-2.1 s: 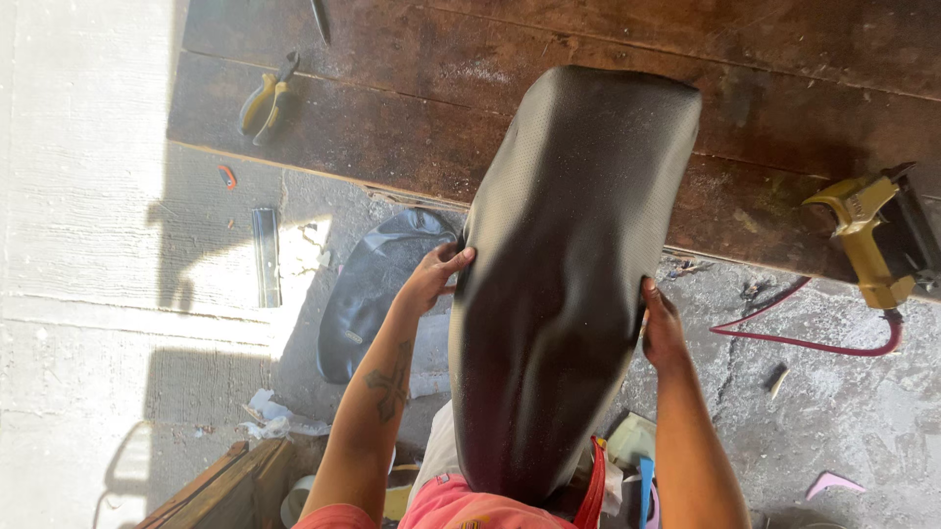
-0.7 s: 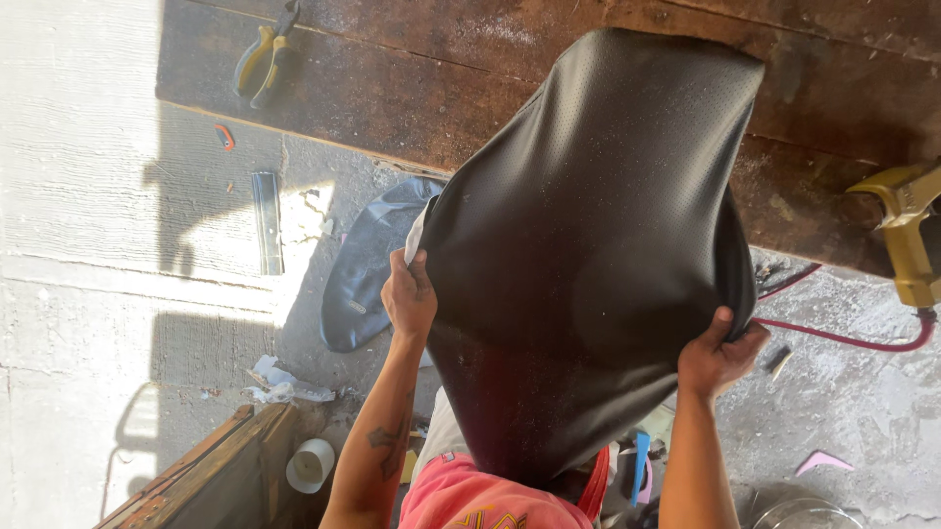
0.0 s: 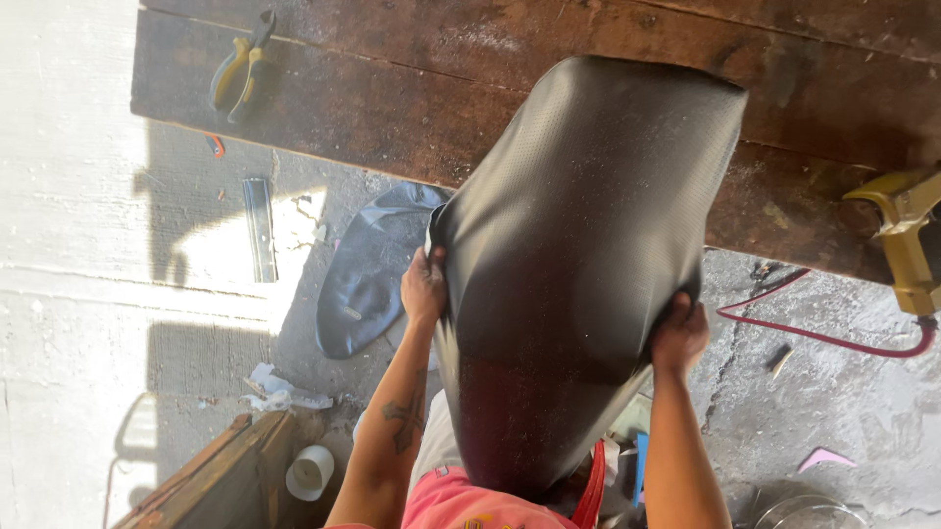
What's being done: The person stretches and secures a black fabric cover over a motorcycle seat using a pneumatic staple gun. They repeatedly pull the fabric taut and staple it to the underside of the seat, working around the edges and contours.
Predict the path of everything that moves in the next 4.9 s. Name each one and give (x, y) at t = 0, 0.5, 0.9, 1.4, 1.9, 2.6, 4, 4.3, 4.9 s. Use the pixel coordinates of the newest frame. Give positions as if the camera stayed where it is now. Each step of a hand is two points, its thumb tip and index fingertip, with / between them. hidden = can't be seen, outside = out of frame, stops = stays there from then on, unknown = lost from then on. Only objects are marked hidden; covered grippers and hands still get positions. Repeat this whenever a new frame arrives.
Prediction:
motorcycle seat with black cover: (570, 272) (568, 263) (566, 260) (567, 262) (564, 256) (573, 243) (574, 244) (559, 247) (576, 232)
left hand: (436, 249)/(431, 257) (464, 237)/(467, 245) (465, 238)/(456, 240) (464, 242)/(452, 245) (456, 228)/(458, 231) (466, 223)/(468, 237) (458, 236)/(467, 241) (433, 245)/(469, 241) (484, 283)/(466, 237)
right hand: (686, 291)/(680, 302) (651, 280)/(639, 275) (646, 282)/(636, 282) (651, 275)/(638, 282) (666, 264)/(648, 283) (667, 258)/(646, 270) (666, 266)/(647, 261) (654, 296)/(632, 277) (618, 320)/(632, 273)

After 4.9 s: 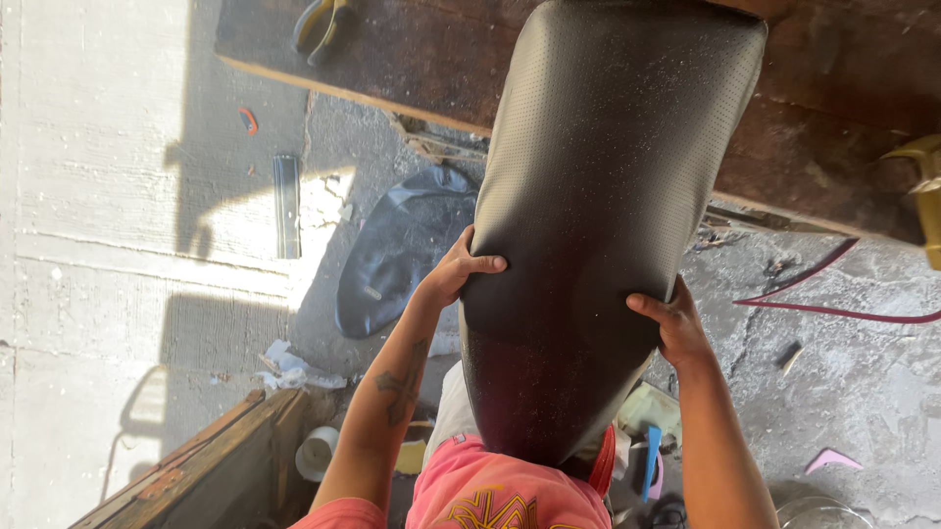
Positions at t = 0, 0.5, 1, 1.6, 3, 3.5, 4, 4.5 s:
motorcycle seat with black cover: (591, 220) outside outside (656, 11) (644, 10) (643, 21) (647, 1) (643, 8)
left hand: (503, 264)/(482, 227) outside outside outside (658, 132)/(642, 137) (689, 138)/(647, 143) (690, 109)/(668, 115) (695, 103)/(671, 110)
right hand: (632, 301)/(643, 264) (836, 23)/outside outside (708, 112)/(750, 82) (678, 138)/(692, 108) (680, 133)/(700, 111) (712, 105)/(713, 80) (702, 105)/(703, 100)

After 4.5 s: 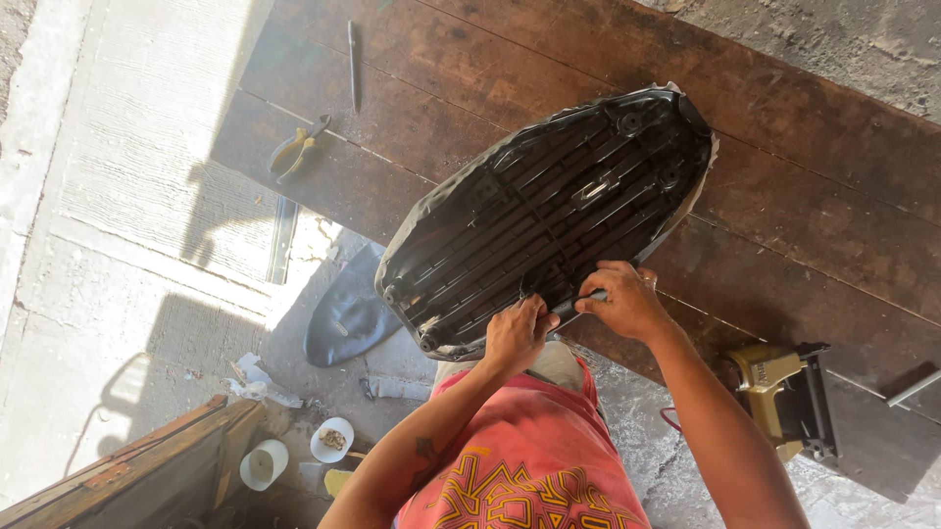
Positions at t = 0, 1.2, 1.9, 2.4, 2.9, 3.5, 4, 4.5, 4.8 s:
yellow pneumatic staple gun: (776, 397) (776, 397) (776, 397) (776, 397) (783, 380) (785, 369) (761, 366) (632, 318) (635, 313)
left hand: (558, 316)/(541, 314) (555, 313)/(543, 311) (546, 335)/(566, 306) (547, 329)/(566, 303) (549, 331)/(568, 303) (551, 327)/(566, 297) (556, 326)/(572, 298) (568, 327)/(582, 299) (574, 326)/(586, 299)
right hand: (577, 307)/(585, 297) (574, 297)/(587, 294) (575, 303)/(586, 292) (690, 315)/(713, 299) (718, 385)/(784, 367) (744, 386)/(813, 361) (740, 357)/(757, 347) (633, 319)/(649, 327) (639, 316)/(659, 323)

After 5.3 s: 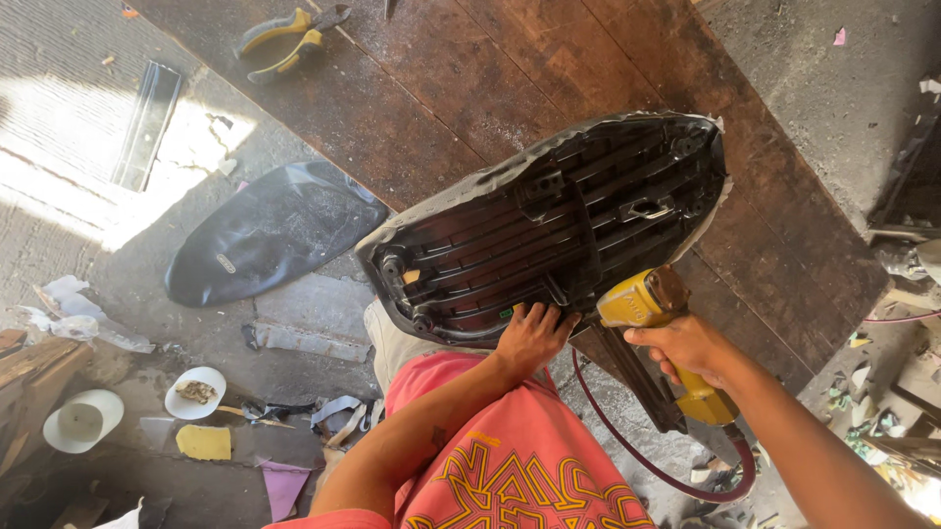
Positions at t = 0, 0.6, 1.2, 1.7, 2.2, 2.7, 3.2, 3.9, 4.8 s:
motorcycle seat with black cover: (548, 231) (552, 230) (549, 232) (552, 256) (634, 167) (587, 251) (601, 238) (632, 250) (641, 226)
yellow pneumatic staple gun: (665, 341) (746, 358) (692, 367) (792, 413) stops
left hand: (560, 333)/(578, 310) (558, 336)/(587, 317) (531, 361)/(545, 328) (515, 167)/(500, 147) (518, 193)/(502, 144) (511, 333)/(518, 323) (533, 311)/(538, 287) (646, 272)/(658, 231) (685, 198)/(690, 194)
right hand: (630, 337)/(638, 346) (709, 348)/(726, 362) (631, 361)/(674, 349) (508, 349)/(509, 333) (701, 282)/(690, 260) (674, 228)/(664, 184) (639, 295)/(680, 245) (693, 272)/(720, 244) (716, 210)/(741, 189)

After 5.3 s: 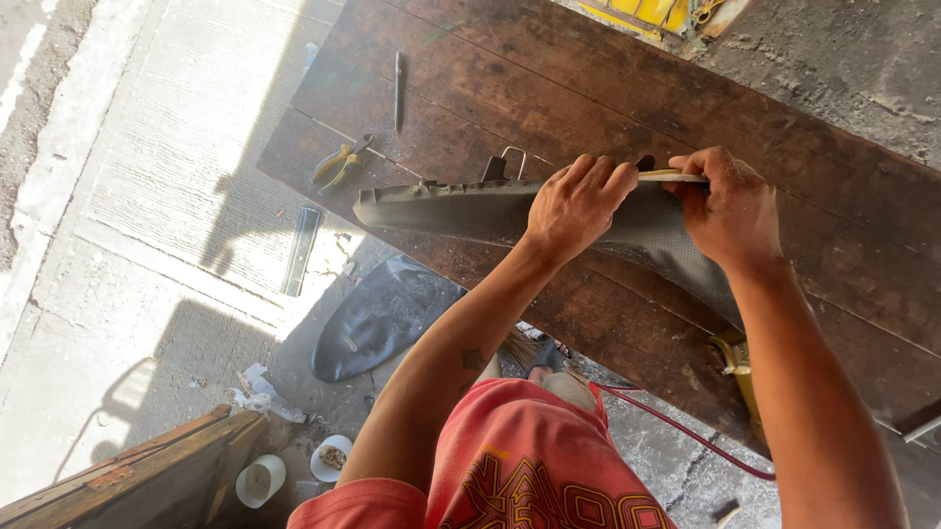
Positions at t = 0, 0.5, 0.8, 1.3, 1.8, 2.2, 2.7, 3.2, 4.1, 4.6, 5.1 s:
motorcycle seat with black cover: (600, 228) (609, 224) (609, 221) (609, 216) (600, 215) (594, 216) (592, 217) (610, 208) (604, 205) (611, 210) (576, 216)
left hand: (620, 178)/(622, 179) (620, 172)/(612, 170) (619, 170)/(613, 162) (623, 152)/(616, 138) (620, 152)/(610, 139) (619, 166)/(613, 151) (647, 178)/(625, 169) (632, 159)/(620, 145) (623, 149)/(621, 128) (631, 163)/(622, 145) (581, 273)/(569, 247)
right hand: (677, 170)/(687, 176) (669, 162)/(683, 163) (670, 157)/(680, 161) (663, 139)/(684, 142) (651, 150)/(678, 142) (651, 167)/(660, 162) (649, 164)/(654, 154) (620, 222)/(648, 148) (583, 236)/(638, 147) (585, 243)/(635, 165) (568, 287)/(610, 235)

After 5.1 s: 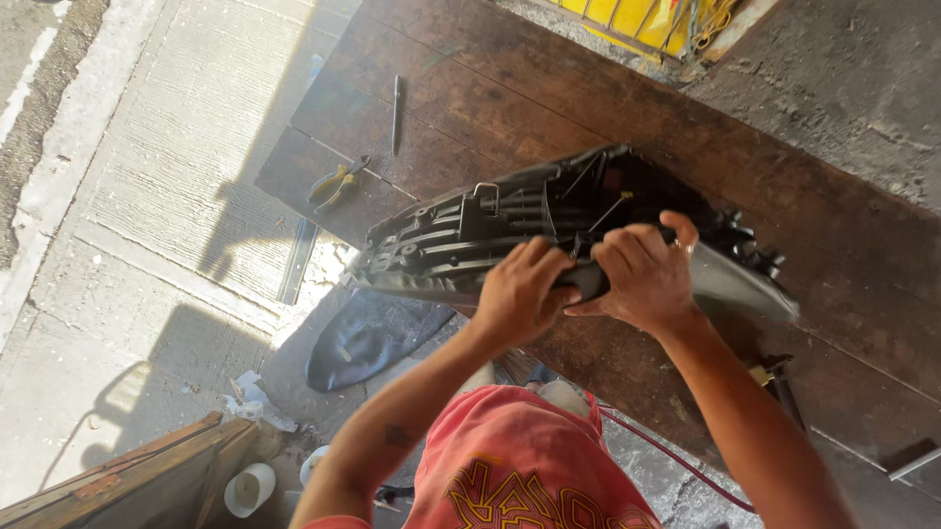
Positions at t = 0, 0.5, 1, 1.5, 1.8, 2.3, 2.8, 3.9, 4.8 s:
motorcycle seat with black cover: (573, 238) (584, 244) (584, 250) (588, 254) (586, 261) (589, 266) stops
yellow pneumatic staple gun: (773, 385) (773, 385) (773, 385) (773, 385) (773, 385) (773, 385) (773, 385) (773, 385) (755, 401)
left hand: (576, 296)/(565, 269) (580, 353)/(572, 316) (585, 352)/(581, 335) (588, 352)/(590, 340) (587, 355)/(585, 344) stops
right hand: (563, 308)/(607, 258) (578, 342)/(599, 331) (594, 352)/(610, 341) (600, 359)/(614, 349) (605, 373)/(628, 362) (606, 367)/(610, 345) (603, 363)/(599, 350) (699, 426)/(723, 414) (751, 441)/(770, 430)

